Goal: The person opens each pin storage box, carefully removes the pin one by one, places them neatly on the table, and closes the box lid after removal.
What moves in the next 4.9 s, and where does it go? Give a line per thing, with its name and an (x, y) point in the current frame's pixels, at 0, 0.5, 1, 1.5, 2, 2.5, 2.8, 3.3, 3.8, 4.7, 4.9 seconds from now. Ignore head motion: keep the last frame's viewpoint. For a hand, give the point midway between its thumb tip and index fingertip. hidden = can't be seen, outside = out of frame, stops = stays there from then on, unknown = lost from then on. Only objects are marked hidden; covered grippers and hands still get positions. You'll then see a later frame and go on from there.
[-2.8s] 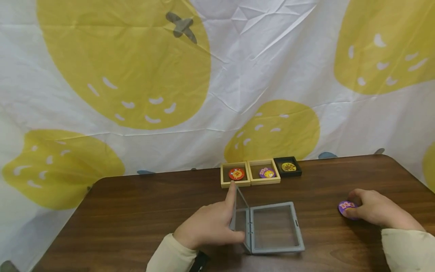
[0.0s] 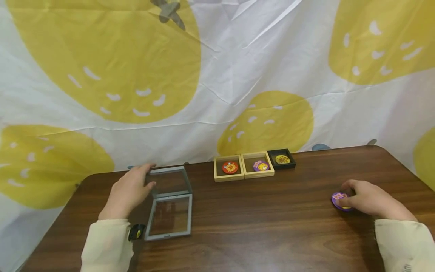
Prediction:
yellow storage box with red pin: (228, 168) (228, 168) (228, 168) (228, 170) (226, 178) (227, 193) (227, 197) (227, 213) (227, 221) (237, 229) (237, 230)
left hand: (159, 170) (210, 182) (232, 183) (231, 187) (229, 194) (223, 206) (224, 208) (224, 220) (233, 213) (236, 213) (239, 217)
right hand: (327, 189) (325, 189) (324, 189) (323, 190) (323, 189) (324, 190) (324, 190) (323, 190) (324, 189) (309, 185) (308, 185)

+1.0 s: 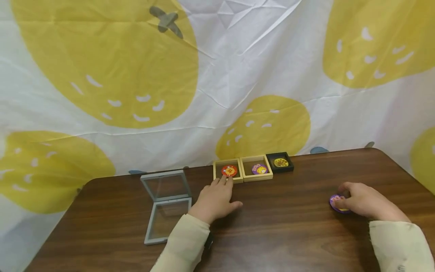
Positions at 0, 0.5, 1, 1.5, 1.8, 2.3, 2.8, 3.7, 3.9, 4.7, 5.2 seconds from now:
yellow storage box with red pin: (228, 171) (227, 172) (225, 180) (226, 195) (226, 199) (226, 214) (226, 223) (236, 231) (236, 231) (246, 227) (251, 225)
left hand: (232, 186) (231, 189) (228, 197) (223, 209) (223, 210) (224, 223) (233, 215) (236, 216) (238, 219) (248, 220) (251, 220)
right hand: (323, 191) (321, 191) (322, 191) (322, 192) (322, 192) (321, 192) (322, 191) (307, 187) (307, 187) (303, 188) (299, 190)

